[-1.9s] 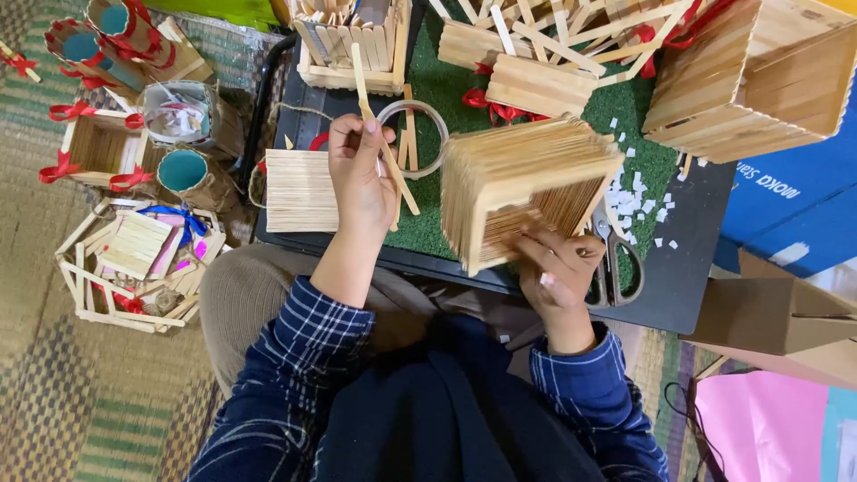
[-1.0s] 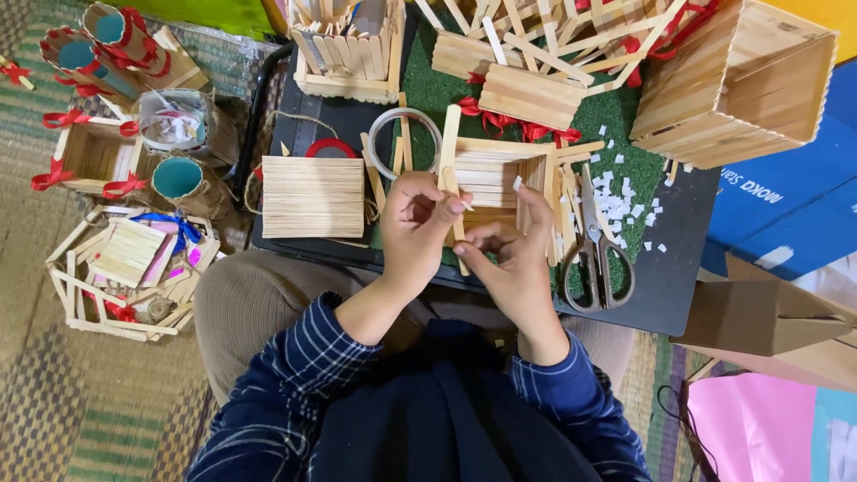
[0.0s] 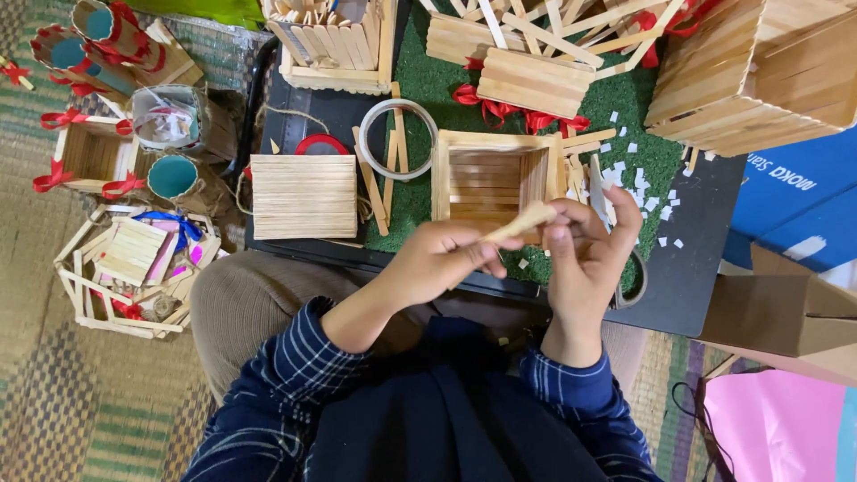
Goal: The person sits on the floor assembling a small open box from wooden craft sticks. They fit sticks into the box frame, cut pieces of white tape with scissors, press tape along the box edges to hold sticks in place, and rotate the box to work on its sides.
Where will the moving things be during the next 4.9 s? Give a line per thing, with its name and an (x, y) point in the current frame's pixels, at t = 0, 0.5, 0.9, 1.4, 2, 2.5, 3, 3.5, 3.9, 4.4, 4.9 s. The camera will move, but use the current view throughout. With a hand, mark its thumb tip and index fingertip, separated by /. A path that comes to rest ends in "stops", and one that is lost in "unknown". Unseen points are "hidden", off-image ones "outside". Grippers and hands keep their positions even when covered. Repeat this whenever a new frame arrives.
wooden craft stick: (516, 226) (513, 217) (510, 208) (527, 240) (522, 246) (528, 245) (520, 253) (514, 219) (490, 206) (433, 215) (470, 235)
wooden craft stick: (536, 220) (571, 210) (593, 197) stops
left hand: (491, 247)/(512, 244) (489, 238)/(519, 236) (485, 224)/(513, 209) (494, 258)/(521, 231) (490, 266)/(518, 240) (496, 269)/(527, 238) (494, 269)/(520, 245) (495, 246)/(511, 210) (474, 235)/(500, 207) (439, 212)/(423, 208) (473, 239)/(472, 221)
right hand: (555, 223)/(612, 188) (626, 202)/(695, 163) (635, 191)/(685, 155) (578, 230)/(571, 233) (557, 239)/(559, 240) (558, 228)/(564, 233) (559, 232)/(598, 211) (508, 247)/(507, 235) (541, 243)/(534, 246) (518, 248)/(517, 230) (545, 240)/(546, 234)

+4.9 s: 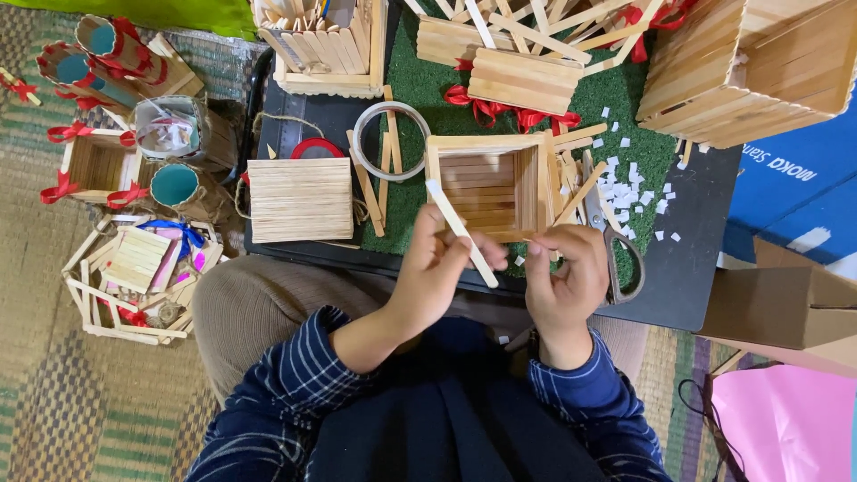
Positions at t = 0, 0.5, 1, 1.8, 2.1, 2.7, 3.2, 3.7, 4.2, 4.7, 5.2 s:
wooden craft stick: (462, 233) (460, 242) (484, 292) (422, 220) (431, 237) (437, 228) (438, 167) (457, 188) stops
left hand: (465, 236)/(464, 219) (467, 251)/(464, 239) (483, 270)/(490, 272) (432, 219)/(417, 219) (446, 237)/(430, 237) (454, 227)/(442, 232) (463, 179)/(467, 165) (471, 189)/(482, 174) (474, 189)/(482, 173) (469, 184)/(480, 165) (480, 179)/(487, 160)
right hand: (538, 236)/(539, 231) (519, 227)/(504, 244) (527, 241)/(519, 240) (498, 240)/(494, 238) (497, 237)/(496, 237) (501, 215)/(520, 204) (502, 183)/(495, 174) (491, 178)/(489, 171) (491, 180)/(488, 173) (491, 180)/(487, 171) (495, 171)/(494, 168)

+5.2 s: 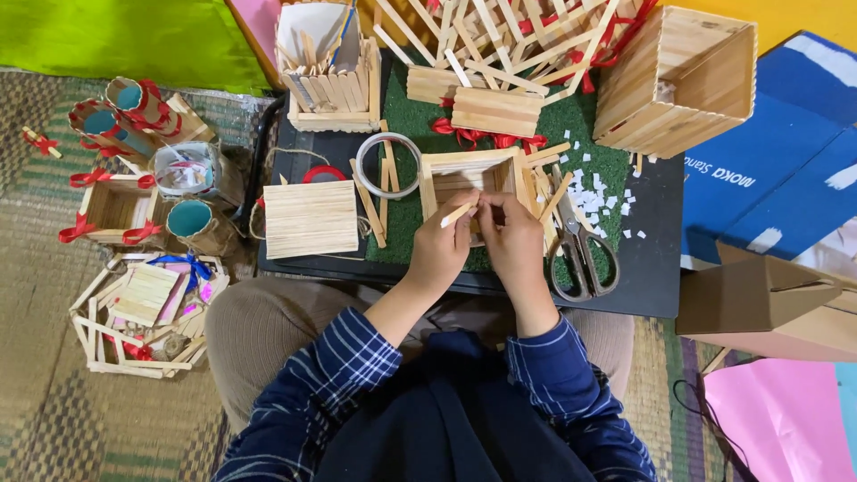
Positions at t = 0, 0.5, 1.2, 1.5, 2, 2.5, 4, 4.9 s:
wooden craft stick: (457, 214) (459, 217) (464, 211) (454, 206) (463, 204) (516, 232) (452, 193) (455, 182)
left hand: (472, 207)/(477, 192) (475, 209)/(481, 194) (480, 208)/(482, 193) (472, 208)/(474, 194) (470, 213)/(488, 212) (497, 248)/(517, 251) (475, 185)/(474, 167) (476, 182)/(476, 166)
right hand: (484, 203)/(482, 201) (486, 202)/(483, 200) (490, 204)/(490, 200) (506, 208)/(506, 206) (580, 187)/(593, 186) (541, 213)/(547, 191) (485, 182)/(483, 173) (483, 180)/(487, 179)

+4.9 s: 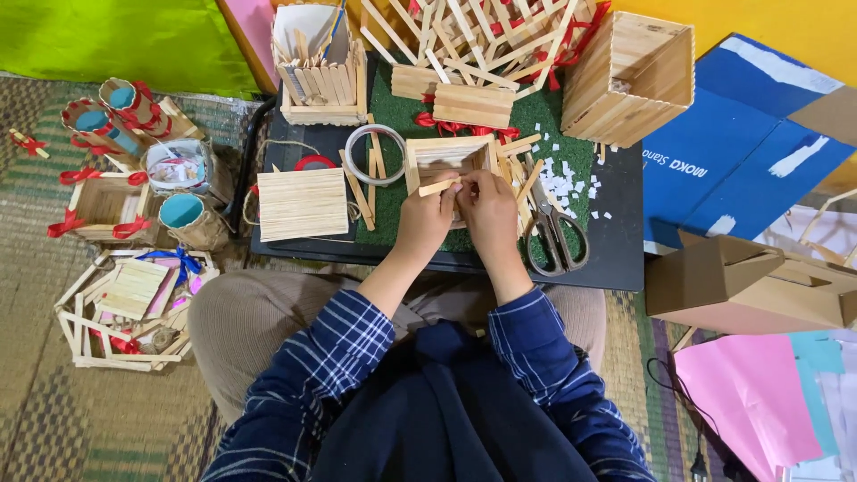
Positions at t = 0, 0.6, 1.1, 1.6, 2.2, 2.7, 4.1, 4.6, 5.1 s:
right hand: (463, 183)/(467, 181) (490, 177)/(485, 174) (465, 189)/(455, 177) (470, 180)/(465, 174) (468, 179)/(464, 175) stops

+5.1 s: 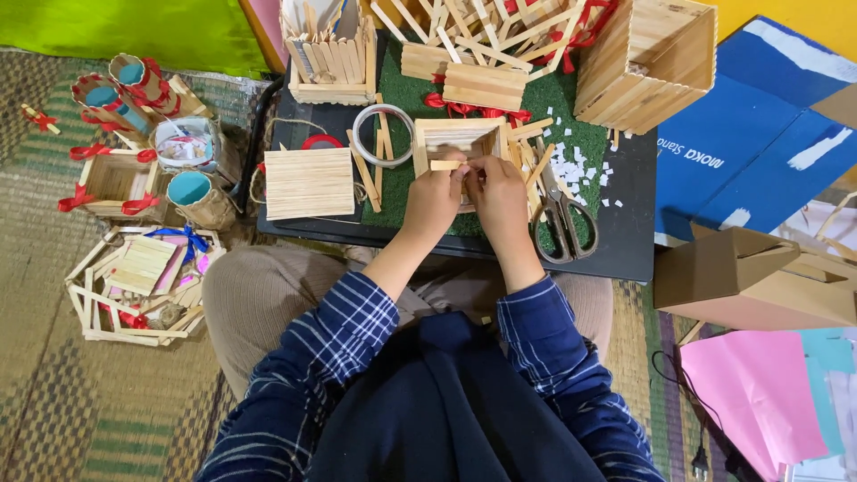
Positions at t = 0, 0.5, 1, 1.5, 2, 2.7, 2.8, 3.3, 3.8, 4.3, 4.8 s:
wooden craft stick: (449, 165) (448, 167) (432, 171) (430, 177) (518, 200) (503, 180) (498, 184) (459, 212) stops
left hand: (466, 166)/(464, 156) (466, 168)/(466, 158) (458, 168)/(458, 162) (462, 184)/(457, 186) (463, 218)/(459, 189) (453, 213)/(456, 200) (453, 225)/(460, 181) (436, 216)/(443, 198) (438, 208)/(442, 209) (436, 203)/(445, 193) (356, 158)/(364, 147)
right hand: (472, 169)/(473, 166) (480, 171)/(480, 167) (558, 162)/(554, 171) (482, 198)/(481, 191) (526, 191)/(531, 184) (529, 208)/(531, 201) (526, 207)/(529, 202) (503, 217)/(498, 212) (501, 221)/(498, 218) (554, 193)/(553, 184) (529, 195)/(531, 185)

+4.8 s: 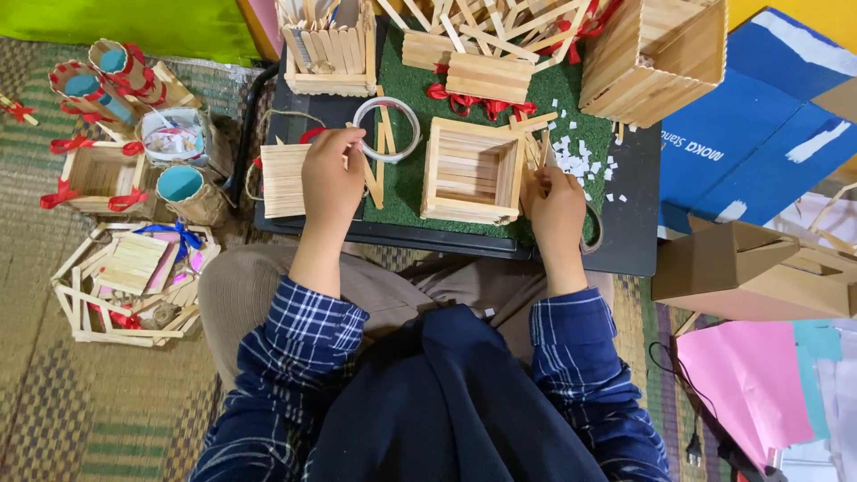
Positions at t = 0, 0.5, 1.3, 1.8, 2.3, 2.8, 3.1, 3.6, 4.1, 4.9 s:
roll of white tape: (386, 129) (384, 111) (493, 222) (519, 224) (544, 222) stops
left hand: (357, 146)/(366, 134) (395, 134)/(391, 131) (454, 208)/(463, 200) (454, 213)/(448, 197) (431, 200)/(421, 185) (437, 201)/(430, 194) (437, 200)/(430, 193) (433, 199)/(427, 193) (409, 187)/(420, 188) (524, 219)/(548, 185)
right hand: (536, 185)/(537, 174) (553, 175)/(557, 160) (516, 236)/(504, 227) (520, 240)/(511, 230) (536, 219)/(528, 218) (529, 216)/(525, 215) (525, 218)/(522, 219) (525, 218)/(525, 218) (527, 219)/(527, 218) (551, 216)/(552, 183)

